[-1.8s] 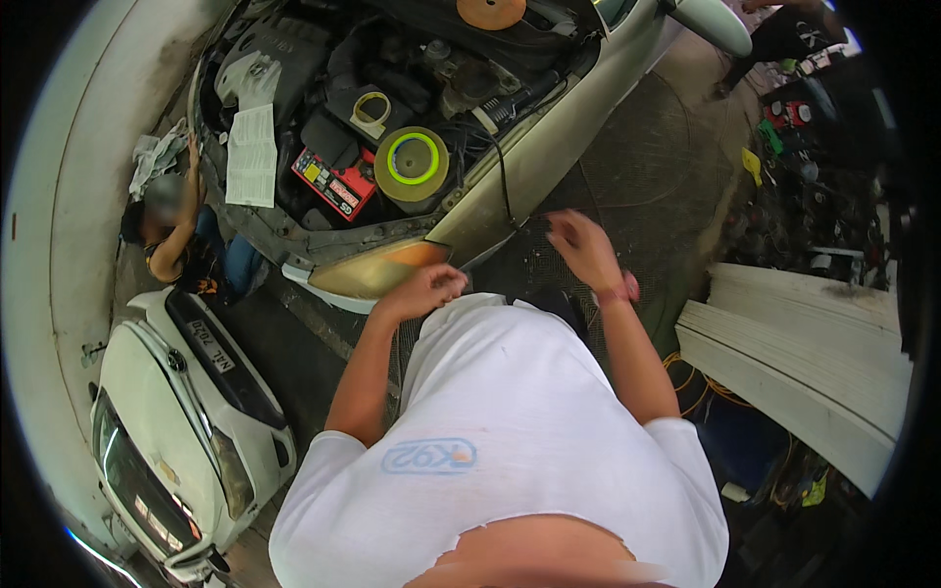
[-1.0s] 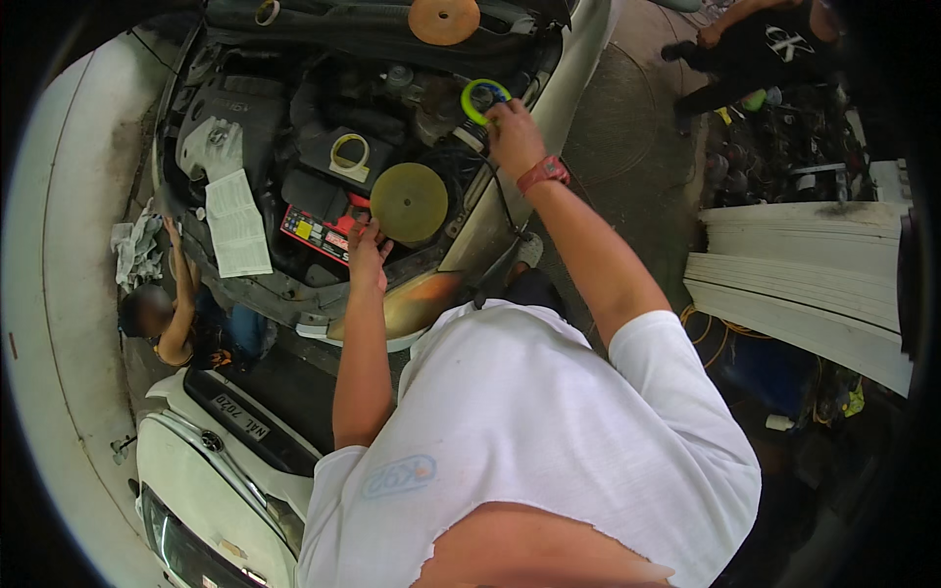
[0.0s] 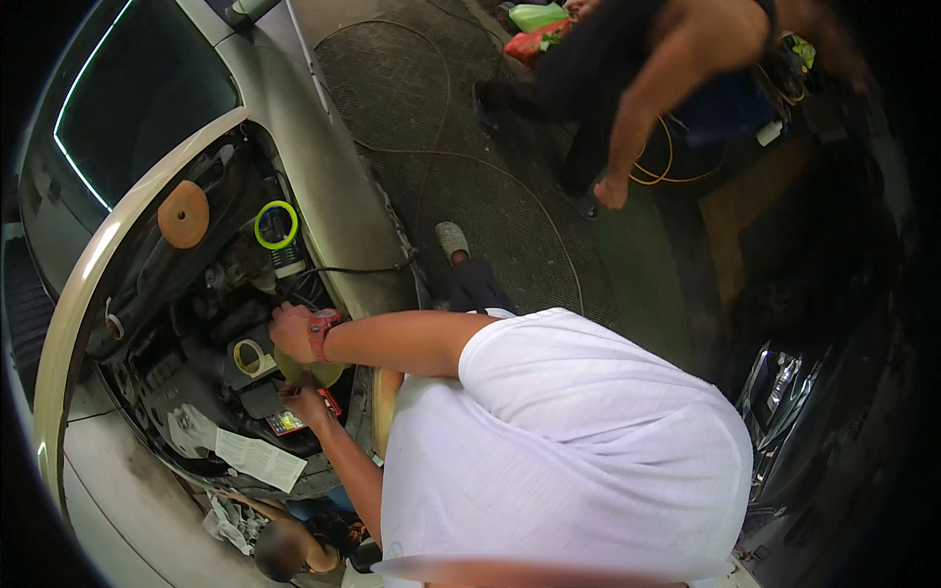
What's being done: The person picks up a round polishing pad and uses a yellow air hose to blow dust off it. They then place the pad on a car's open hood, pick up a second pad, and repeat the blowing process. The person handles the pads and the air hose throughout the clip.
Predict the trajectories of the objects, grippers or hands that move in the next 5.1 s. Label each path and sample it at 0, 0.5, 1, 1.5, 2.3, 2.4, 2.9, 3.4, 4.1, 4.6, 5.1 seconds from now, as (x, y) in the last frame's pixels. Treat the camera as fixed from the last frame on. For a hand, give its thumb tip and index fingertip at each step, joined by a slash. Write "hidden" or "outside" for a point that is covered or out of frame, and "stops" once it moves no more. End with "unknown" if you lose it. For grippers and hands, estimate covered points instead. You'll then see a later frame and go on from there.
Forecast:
round yellow-green polishing pad: (303, 366) (310, 370) (301, 372) (320, 372) (414, 461) (453, 456) (624, 435) (749, 356) (780, 348) (795, 298) (816, 274)
left hand: (305, 369)/(297, 373) (304, 369)/(293, 373) (312, 363)/(293, 365) (322, 375)/(306, 377) (430, 466)/(415, 456) (470, 462)/(454, 452) (654, 431)/(623, 438) (763, 336)/(749, 351) (788, 332)/(779, 338) (795, 285)/(790, 289) (814, 262)/(807, 266)
right hand: (295, 345)/(285, 334) (296, 341)/(289, 333) (307, 364)/(294, 354) (309, 361)/(298, 341) (326, 363)/(310, 358) (332, 369)/(318, 365) (522, 443)/(512, 449) (541, 343)/(528, 344) (646, 422)/(640, 424) (795, 317)/(797, 317) (817, 270)/(819, 281)

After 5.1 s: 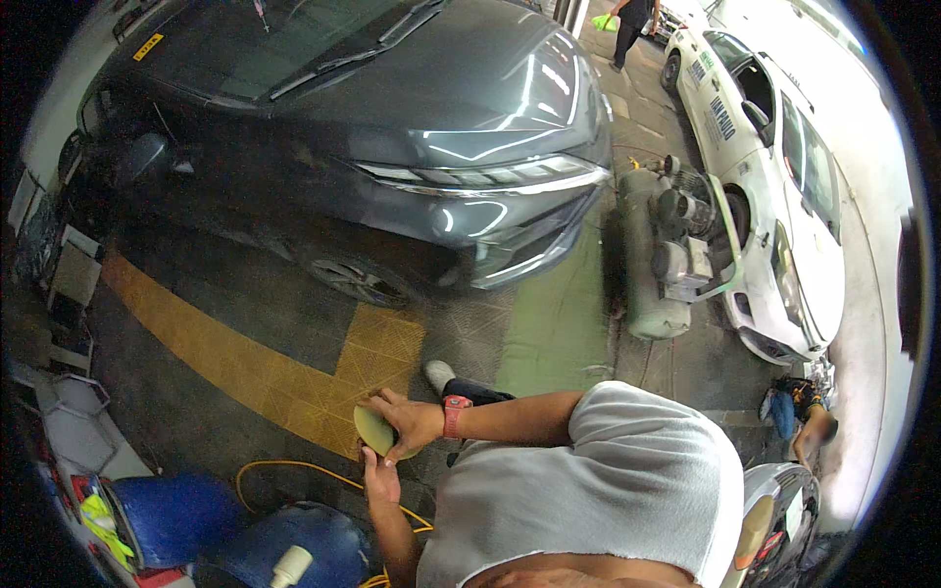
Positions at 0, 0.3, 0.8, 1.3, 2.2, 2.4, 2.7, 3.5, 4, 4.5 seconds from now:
round yellow-green polishing pad: (373, 429) (293, 387) (212, 433) (127, 430) (228, 435) (215, 444) (205, 443) (190, 426) stops
yellow hose with spray nozzle: (301, 465) (301, 465) (301, 465) (301, 465) (301, 465) (301, 465) (301, 465) (301, 465) (301, 465) (273, 450)
left hand: (364, 449)/(369, 430) (291, 404)/(299, 389) (205, 463)/(208, 440) (126, 455)/(129, 437) (233, 455)/(235, 448) (221, 457)/(225, 453) (208, 447)/(218, 447) (188, 423)/(201, 423) (190, 423)/(194, 428) (187, 419)/(192, 425)
right hand: (390, 463)/(362, 397) (311, 408)/(282, 366) (222, 361)/(212, 350) (252, 310)/(256, 301) (122, 379)/(122, 375) (145, 406)/(146, 408) (163, 466)/(168, 470) (201, 478)/(206, 482) (241, 483)/(237, 486) (259, 495)/(258, 487)

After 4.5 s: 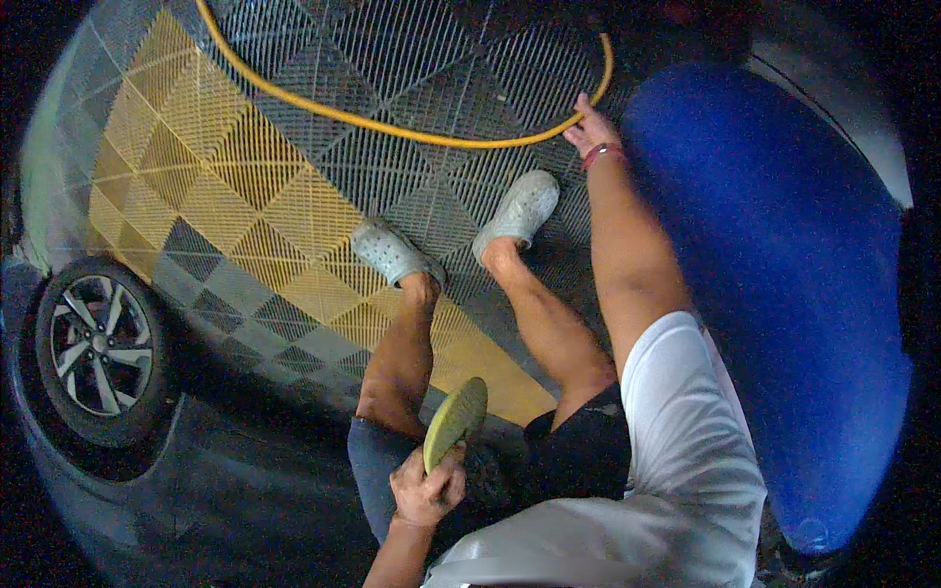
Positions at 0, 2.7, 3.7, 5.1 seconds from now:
round yellow-green polishing pad: (456, 422) (225, 428) hidden hidden
yellow hose with spray nozzle: (456, 141) (142, 383) hidden hidden
left hand: (453, 463)/(454, 450) (197, 448)/(223, 395) outside outside

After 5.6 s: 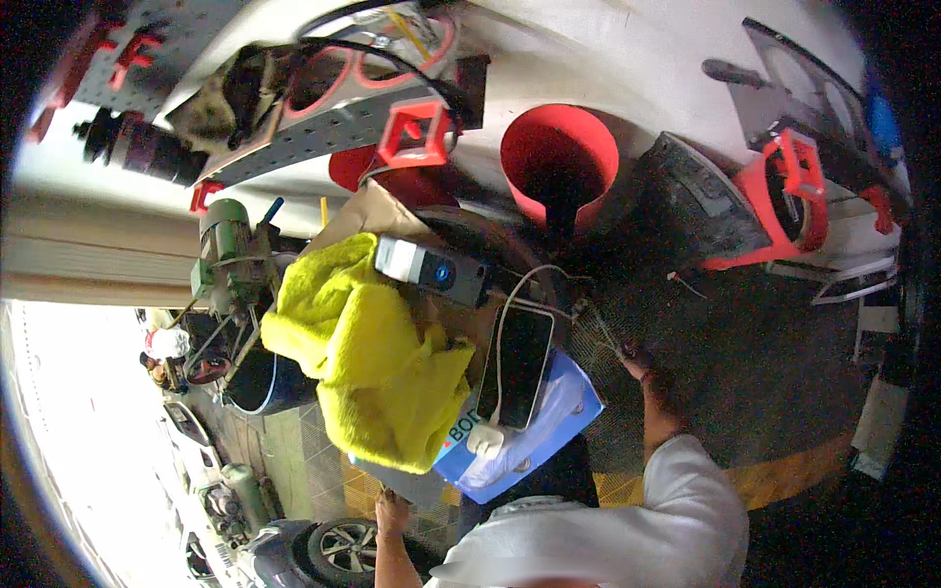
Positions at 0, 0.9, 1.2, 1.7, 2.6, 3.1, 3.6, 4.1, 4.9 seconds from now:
round yellow-green polishing pad: hidden (422, 502) (417, 508) (405, 494) (400, 479) (398, 474) (390, 473) (371, 463) (301, 470)
yellow hose with spray nozzle: hidden (395, 519) (385, 517) (379, 493) (369, 469) (372, 467) (383, 464) (367, 454) (307, 445)
black power plug with cord: (623, 351) (730, 415) (758, 411) (558, 96) outside outside outside (140, 444) hidden
left hand: (397, 491)/(398, 488) (419, 501)/(421, 505) (415, 503)/(417, 507) (400, 491)/(406, 495) (390, 474)/(396, 479) (389, 473)/(397, 478) (385, 472)/(395, 475) (369, 463)/(384, 462) (305, 475)/(304, 468)
right hand: (618, 344)/(625, 342) (738, 372)/(742, 371) (758, 335)/(761, 332) (578, 107)/(604, 90) outside outside outside (329, 498)/(338, 479) (307, 449)/(307, 439)

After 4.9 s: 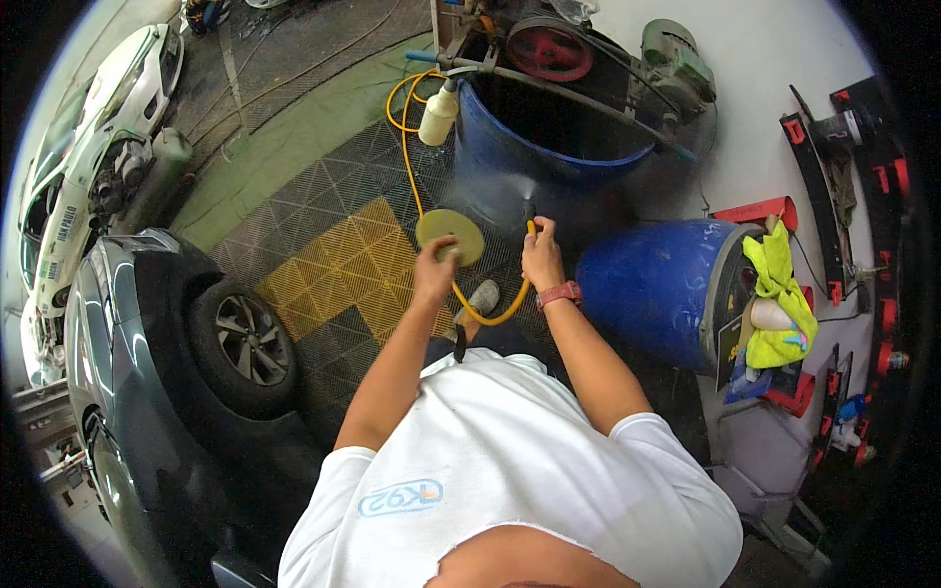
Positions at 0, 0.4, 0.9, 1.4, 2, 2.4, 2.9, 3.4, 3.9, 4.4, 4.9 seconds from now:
round yellow-green polishing pad: (450, 237) (427, 195) (412, 169) (409, 157) (411, 165) stops
yellow hose with spray nozzle: (529, 231) (468, 210) (403, 180) (405, 179) (393, 169) (400, 172) (375, 163) (401, 169) (388, 164) stops
left hand: (457, 248)/(453, 236) (416, 198)/(413, 192) (406, 161)/(418, 167) (403, 153)/(415, 157) (404, 161)/(413, 165) (403, 169)/(413, 170) (410, 178)/(420, 176) stops
right hand: (527, 235)/(534, 225) (469, 216)/(470, 201) (403, 188)/(409, 175) (402, 184)/(410, 172) (392, 177)/(400, 165) (397, 178)/(405, 167) (374, 170)/(382, 159) (396, 175)/(407, 165) (386, 171)/(395, 162) stops

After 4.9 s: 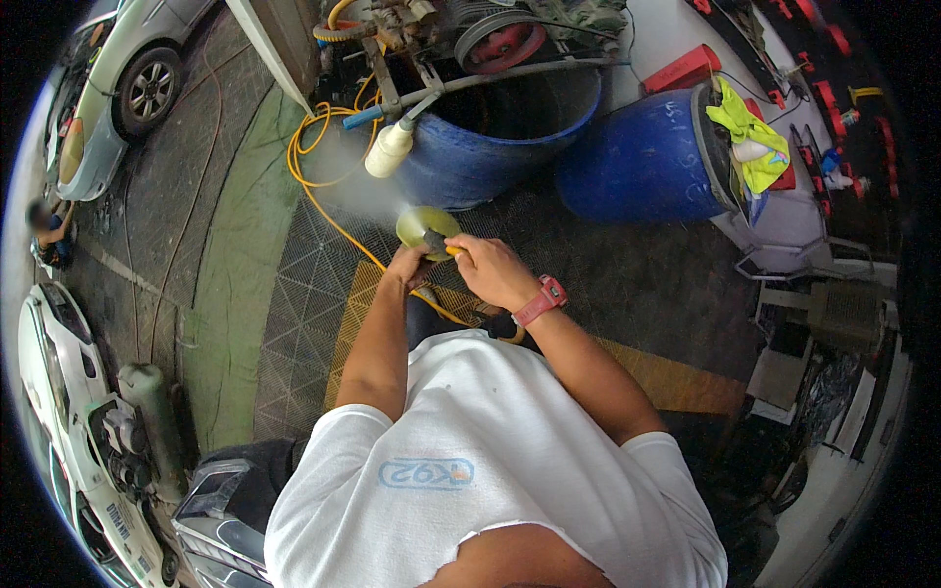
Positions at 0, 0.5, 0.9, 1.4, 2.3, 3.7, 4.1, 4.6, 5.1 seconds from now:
round yellow-green polishing pad: (426, 231) (423, 233) (407, 231) (394, 223) (401, 234) (423, 239) (416, 229) (410, 225) (395, 217)
yellow hose with spray nozzle: (453, 250) (470, 241) (444, 259) (457, 254) (460, 254) (437, 247) (457, 235) (432, 253) (455, 246)
left hand: (433, 241)/(436, 235) (399, 221)/(420, 219) (388, 224)/(406, 219) (370, 228)/(385, 218) (375, 234)/(392, 228) (376, 222)/(418, 221) (368, 220)/(409, 213) (364, 219)/(403, 211) (356, 218)/(387, 206)
right hand: (463, 253)/(453, 242) (475, 244)/(468, 233) (452, 265)/(444, 252) (461, 261)/(455, 247) (464, 261)/(455, 247) (446, 252)/(439, 238) (463, 241)/(457, 228) (446, 260)/(437, 245) (462, 252)/(455, 237)

